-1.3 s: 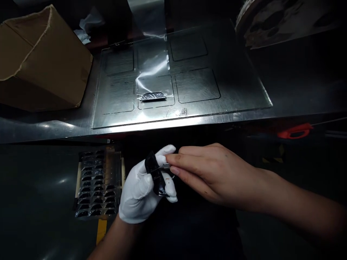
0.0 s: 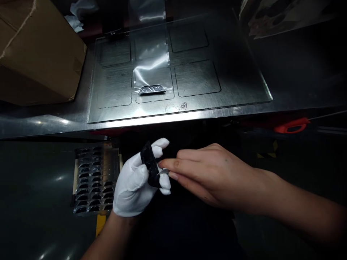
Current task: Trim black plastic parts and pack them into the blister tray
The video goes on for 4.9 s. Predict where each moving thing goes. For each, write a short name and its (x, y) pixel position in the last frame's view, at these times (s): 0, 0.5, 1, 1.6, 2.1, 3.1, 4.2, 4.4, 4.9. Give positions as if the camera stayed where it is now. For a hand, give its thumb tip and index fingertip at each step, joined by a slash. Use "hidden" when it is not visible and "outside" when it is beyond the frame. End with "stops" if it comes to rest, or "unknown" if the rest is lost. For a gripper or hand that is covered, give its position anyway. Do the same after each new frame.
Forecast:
craft knife: (165, 172) (178, 142) (192, 125) (166, 151) (172, 148) (164, 154) (167, 159) (168, 159) (171, 157)
black plastic part: (151, 165) (151, 164) (157, 170) (158, 170) (161, 170) (149, 164) (151, 163) (153, 162) (151, 157)
left hand: (148, 163)/(162, 150) (147, 162)/(164, 147) (158, 170)/(172, 150) (161, 169)/(172, 156) (164, 165)/(175, 161) (149, 162)/(156, 148) (152, 161)/(158, 148) (153, 160)/(160, 148) (150, 157)/(154, 148)
right hand: (174, 176)/(160, 167) (193, 146)/(171, 132) (185, 133)/(180, 119) (176, 155)/(163, 144) (181, 146)/(171, 142) (171, 158)/(165, 153) (178, 165)/(168, 158) (181, 162)/(171, 158) (183, 159)/(185, 162)

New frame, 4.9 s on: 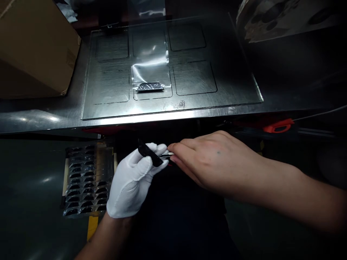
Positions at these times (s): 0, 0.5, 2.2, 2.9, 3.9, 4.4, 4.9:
craft knife: (169, 155) (169, 158) (238, 72) (238, 72) (238, 72) (238, 72) (222, 76)
red air blow gun: (279, 126) (279, 126) (256, 181) (213, 160) outside hidden hidden
black plastic part: (150, 154) (145, 152) (170, 145) (166, 146) (142, 140) (146, 73) (153, 77)
left hand: (149, 154)/(153, 145) (144, 150)/(147, 142) (176, 137)/(178, 146) (169, 139)/(169, 139) (147, 141)/(141, 125) (114, 113)/(130, 105) unknown
right hand: (182, 156)/(183, 159) (182, 158)/(186, 164) (249, 175)/(246, 166) (208, 161)/(209, 160) (173, 149)/(166, 144) (151, 64)/(159, 71) (225, 71)/(221, 66)

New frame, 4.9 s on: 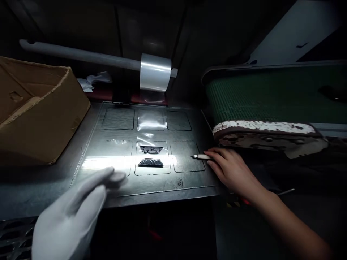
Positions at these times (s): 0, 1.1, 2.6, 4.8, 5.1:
craft knife: (205, 157) (200, 156) hidden (197, 156) (197, 156)
black plastic part: (151, 163) (158, 162) outside hidden hidden
black plastic part: hidden hidden hidden outside (238, 249)
right hand: (209, 158)/(205, 151) (212, 164)/(207, 153) (123, 258)/(126, 248) outside (267, 228)/(267, 218)

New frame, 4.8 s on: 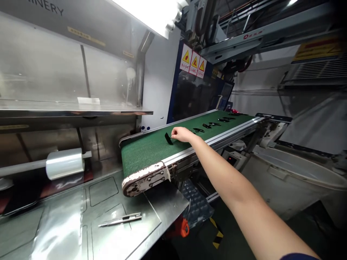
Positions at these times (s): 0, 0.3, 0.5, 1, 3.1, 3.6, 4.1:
black plastic part: (169, 139) outside outside outside hidden hidden hidden
black plastic part: hidden hidden hidden hidden (137, 160) hidden outside
right hand: (168, 137)/(170, 136) outside outside outside (146, 163)/(143, 163) outside outside

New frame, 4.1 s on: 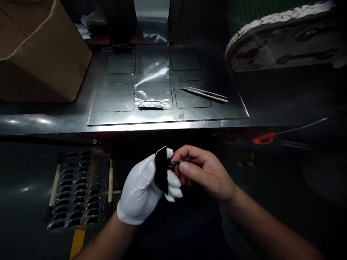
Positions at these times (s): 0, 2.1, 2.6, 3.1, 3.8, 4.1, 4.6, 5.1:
craft knife: (205, 95) (197, 92) (174, 163) (165, 169) (165, 175) (163, 179) (165, 158) (166, 155)
black plastic part: (161, 170) hidden (165, 169) (163, 178) (158, 177) (154, 173) (157, 176) (161, 175)
right hand: (178, 165)/(174, 164) (207, 87)/(204, 86) (185, 170)/(175, 174) (176, 175)/(171, 176) (174, 180)/(168, 180) (173, 185)/(159, 177) (179, 162)/(162, 152) (180, 154)/(167, 147)

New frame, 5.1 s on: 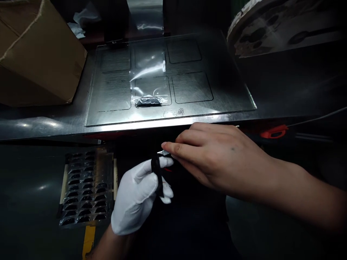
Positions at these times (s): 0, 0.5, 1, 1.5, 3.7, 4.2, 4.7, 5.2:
craft knife: (165, 153) (169, 157) (172, 156) (163, 166) (241, 85) stops
red air blow gun: (274, 132) (274, 132) (274, 132) (274, 132) (202, 169) (226, 169) (272, 134) (341, 110)
black plastic part: (157, 176) (160, 178) (148, 165) (137, 162) (165, 155) (163, 157) (157, 159) (141, 147)
left hand: (158, 170)/(170, 161) (158, 169)/(171, 176) (146, 164)/(154, 155) (133, 164)/(140, 153) (164, 147)/(166, 148) unknown
right hand: (177, 153)/(164, 146) (182, 153)/(181, 162) (181, 162)/(172, 156) (174, 169)/(171, 168) (203, 173)/(205, 172) (220, 175)/(218, 170) (232, 132)/(226, 140) (155, 153)/(155, 156)

